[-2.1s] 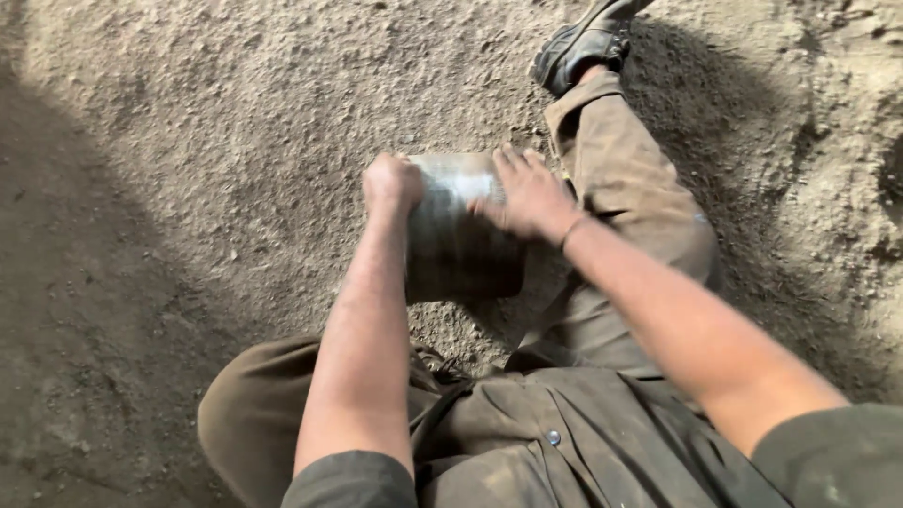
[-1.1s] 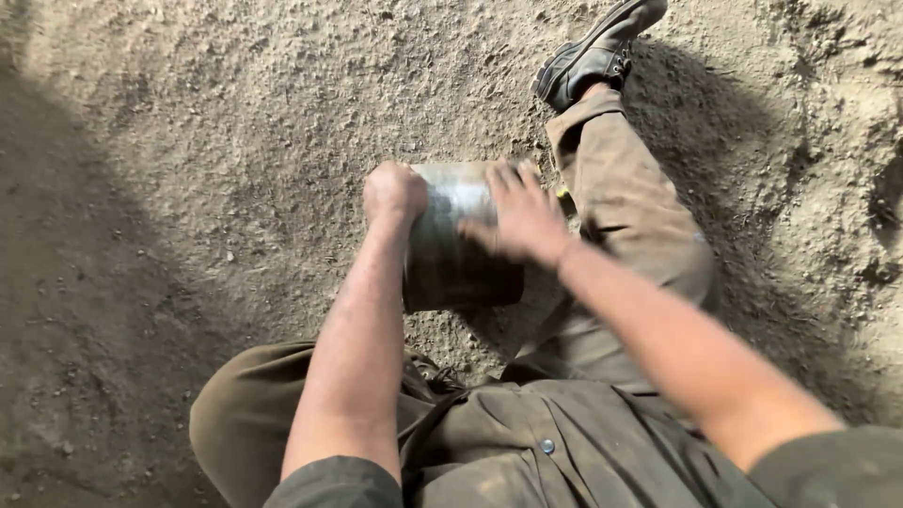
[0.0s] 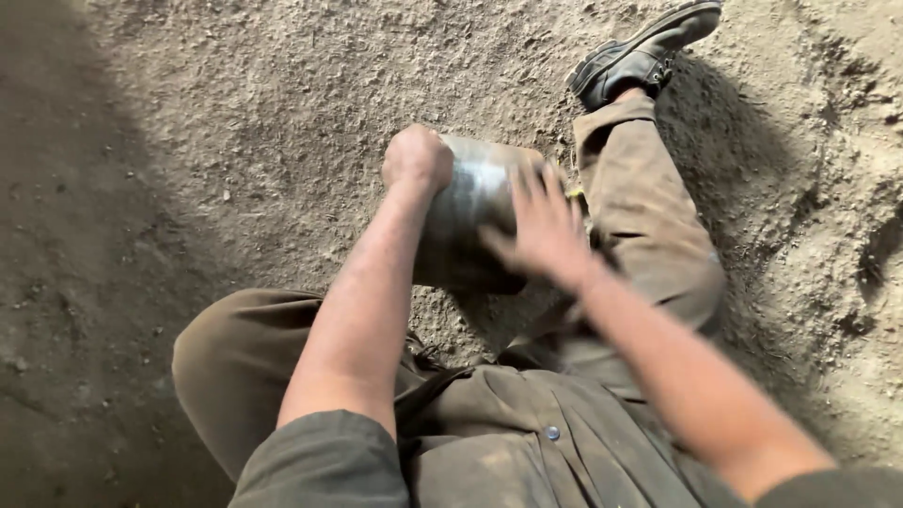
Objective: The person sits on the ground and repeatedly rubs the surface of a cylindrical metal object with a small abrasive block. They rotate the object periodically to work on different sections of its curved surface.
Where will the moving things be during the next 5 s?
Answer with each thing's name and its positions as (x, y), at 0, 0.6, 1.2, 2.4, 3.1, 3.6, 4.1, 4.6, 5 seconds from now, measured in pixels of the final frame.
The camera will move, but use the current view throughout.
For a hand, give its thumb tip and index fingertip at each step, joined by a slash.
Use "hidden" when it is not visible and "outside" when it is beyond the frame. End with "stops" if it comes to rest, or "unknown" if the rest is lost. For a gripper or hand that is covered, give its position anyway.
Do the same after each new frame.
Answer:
small dark abrasive pad: (536, 181) (528, 175) hidden (550, 170) (564, 203) (565, 206) (558, 186) (551, 150) (556, 170)
left hand: (434, 148)/(428, 155) (436, 138)/(430, 150) (437, 142)/(431, 157) (459, 129)/(432, 139) (449, 130)/(432, 146) (442, 132)/(430, 138) (435, 136)/(433, 136) (435, 137)/(429, 134) (438, 143)/(431, 140)
right hand: (485, 241)/(517, 175) (482, 231)/(511, 167) (487, 216)/(519, 155) (500, 227)/(531, 158) (505, 265)/(539, 195) (504, 255)/(541, 188) (497, 231)/(534, 170) (498, 192)/(534, 135) (499, 174)/(526, 129)

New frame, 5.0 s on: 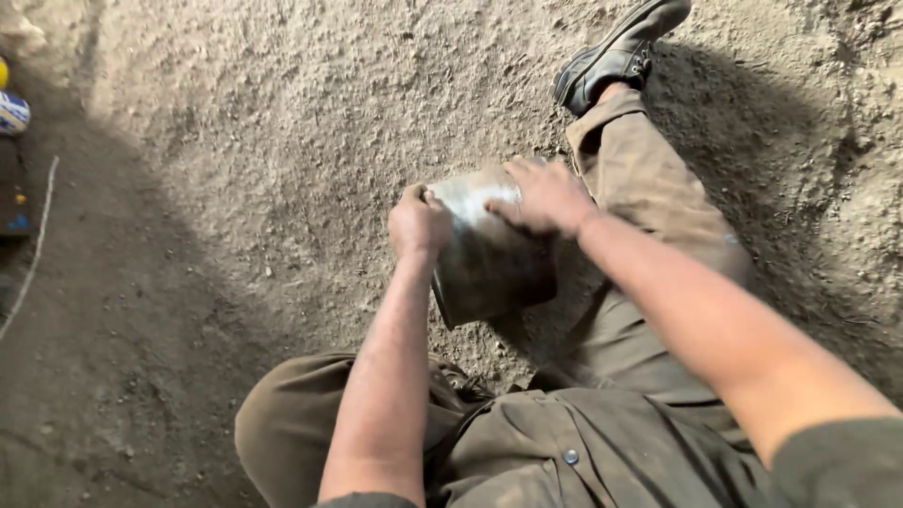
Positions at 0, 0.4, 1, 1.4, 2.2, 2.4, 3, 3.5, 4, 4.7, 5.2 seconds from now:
cylindrical metal pot: (490, 244) (484, 249) (482, 243) (483, 249) (491, 247) (492, 243) (486, 250) (488, 252) (520, 231) stops
small dark abrasive pad: (541, 193) (551, 212) (556, 225) (556, 239) (540, 197) (534, 182) (524, 176) (567, 210) (557, 208) (565, 210) (571, 216)
left hand: (429, 193)/(424, 190) (429, 200)/(411, 194) (427, 191)/(414, 199) (426, 195)/(412, 200) (432, 198)/(419, 199) (430, 194)/(418, 197) (422, 202)/(409, 199) (427, 202)/(402, 204) (422, 319)/(404, 314) (545, 215)/(527, 202) (542, 184)/(512, 174)
right hand: (488, 209)/(508, 160) (507, 278)/(530, 204) (515, 296)/(536, 223) (513, 308)/(535, 228) (503, 263)/(527, 193) (496, 241)/(520, 169) (515, 190)/(520, 170) (580, 192)/(579, 198) (583, 198)/(572, 201) (588, 186)/(572, 195) (591, 216)/(588, 214)

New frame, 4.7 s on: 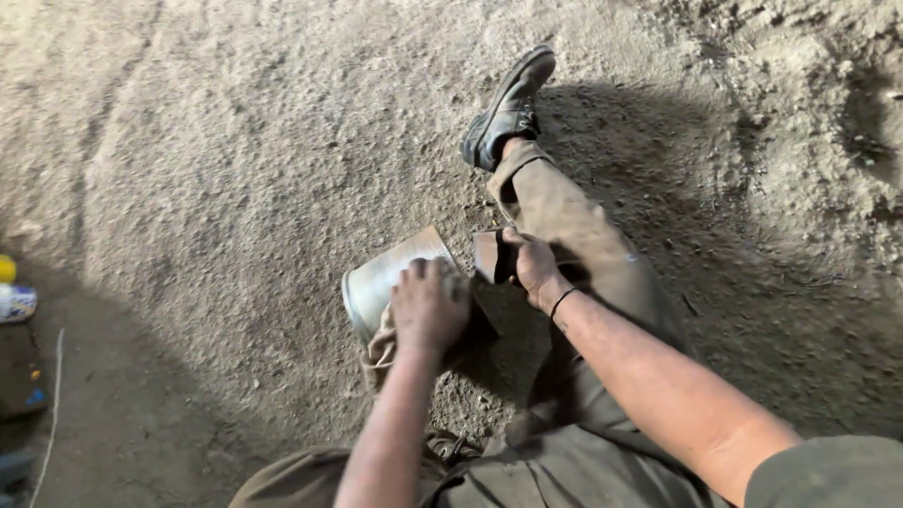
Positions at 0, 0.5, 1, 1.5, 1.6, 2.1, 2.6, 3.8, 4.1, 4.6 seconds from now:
small dark abrasive pad: (494, 255) (508, 255) (476, 306) (477, 302) (472, 296) (484, 253) (481, 251) (476, 249) (451, 287) (453, 273)
dirty beige rag: (395, 332) (395, 320) (376, 314) (349, 347) (351, 329) (366, 322) (319, 453) (353, 493) stops
left hand: (455, 277)/(440, 267) (453, 245)/(429, 239) (441, 239)/(424, 239) (334, 286)/(333, 291) (341, 284)/(340, 295) (348, 274)/(343, 293) outside/(332, 505) (410, 286)/(402, 282) (372, 276)/(363, 287) (369, 270)/(363, 280)
right hand: (507, 229)/(497, 239) (525, 252)/(523, 249) (486, 286)/(470, 285) (495, 290)/(478, 287) (493, 281)/(475, 278) (494, 240)/(475, 239) (493, 245)/(484, 250) (474, 256)/(472, 248) (465, 272)/(459, 267) (457, 277)/(442, 256)

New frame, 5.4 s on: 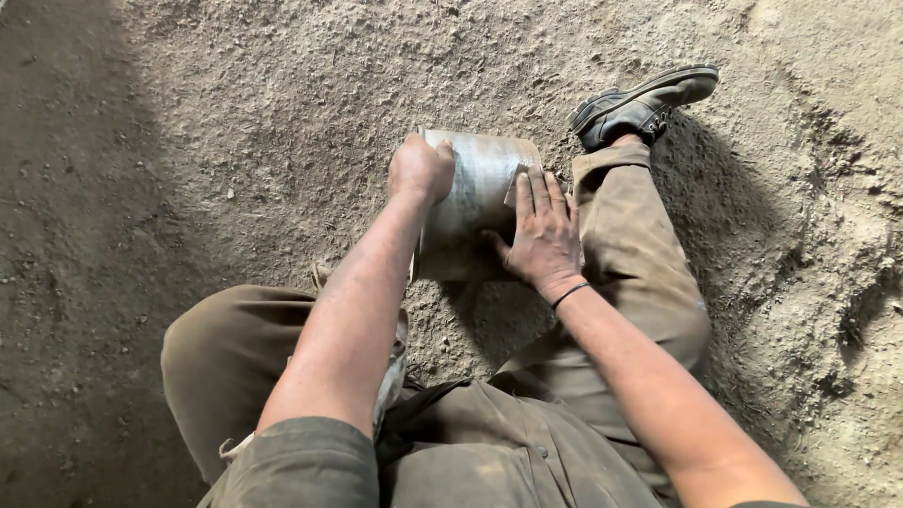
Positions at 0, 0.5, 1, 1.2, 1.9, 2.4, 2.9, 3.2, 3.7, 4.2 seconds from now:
small dark abrasive pad: (526, 189) (528, 213) (529, 205) (533, 173) (541, 207) (539, 173) (541, 223) (535, 225) (528, 243) (532, 241)
left hand: (447, 146)/(422, 151) (450, 138)/(428, 145) (450, 133)/(429, 138) (450, 133)/(430, 145) (450, 140)/(423, 144) (448, 171)/(441, 178) (446, 175)/(430, 180) (446, 165)/(425, 173) (438, 163)/(426, 166) (432, 162)/(427, 169)
right hand: (482, 230)/(524, 171) (485, 255)/(520, 195) (487, 253)/(521, 189) (488, 216)/(527, 160) (492, 252)/(533, 184) (496, 225)/(538, 155) (492, 272)/(535, 209) (489, 282)/(528, 208) (485, 297)/(521, 224) (487, 298)/(521, 220)

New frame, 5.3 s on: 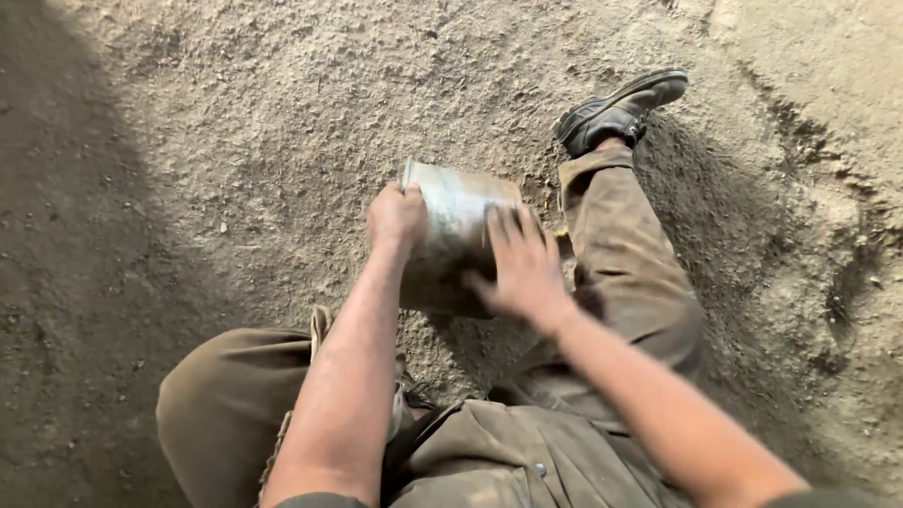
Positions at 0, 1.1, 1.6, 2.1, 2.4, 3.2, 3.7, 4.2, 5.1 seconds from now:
small dark abrasive pad: (505, 224) (491, 208) (494, 191) (488, 198) (499, 258) (507, 197) (510, 206) (513, 215) (514, 246)
right hand: (467, 269)/(496, 200) (463, 260)/(482, 197) (458, 250)/(483, 184) (449, 244)/(478, 182) (457, 317)/(483, 252) (463, 233)/(502, 183) (469, 231)/(508, 181) (470, 259)/(506, 200) (473, 290)/(501, 223)

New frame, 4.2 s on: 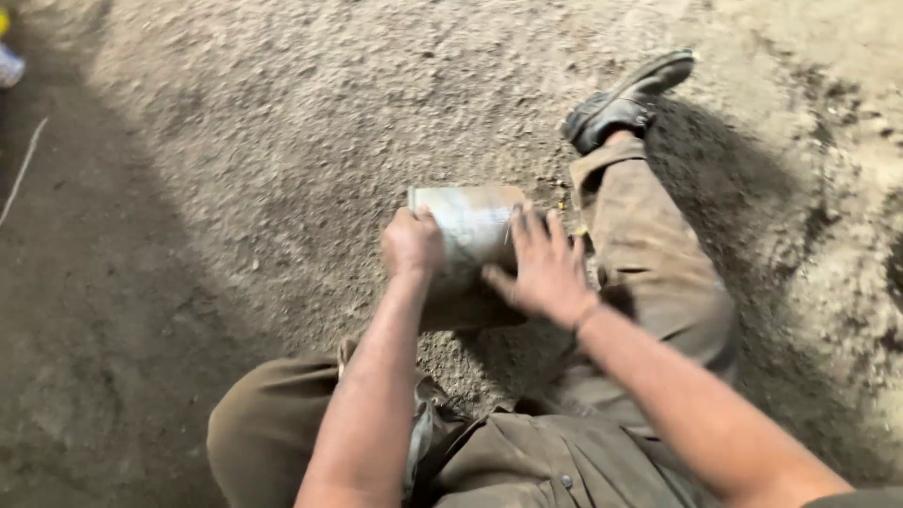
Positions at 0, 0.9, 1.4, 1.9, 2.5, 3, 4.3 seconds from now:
cylindrical metal pot: (470, 257) (471, 255) (470, 256) (469, 250) (470, 238) stops
small dark abrasive pad: (526, 226) (529, 256) (522, 235) (523, 211) (518, 202) (517, 202) (482, 189)
left hand: (422, 205)/(415, 219) (417, 205)/(415, 216) (415, 205)/(412, 215) (420, 198)/(402, 208) (424, 182)/(411, 193) (429, 177)/(421, 195) (415, 206)/(434, 226)
right hand: (489, 274)/(519, 212) (495, 304)/(515, 236) (486, 281)/(511, 216) (487, 269)/(508, 206) (481, 262)/(505, 194) (489, 261)/(502, 198) (450, 242)/(467, 179)

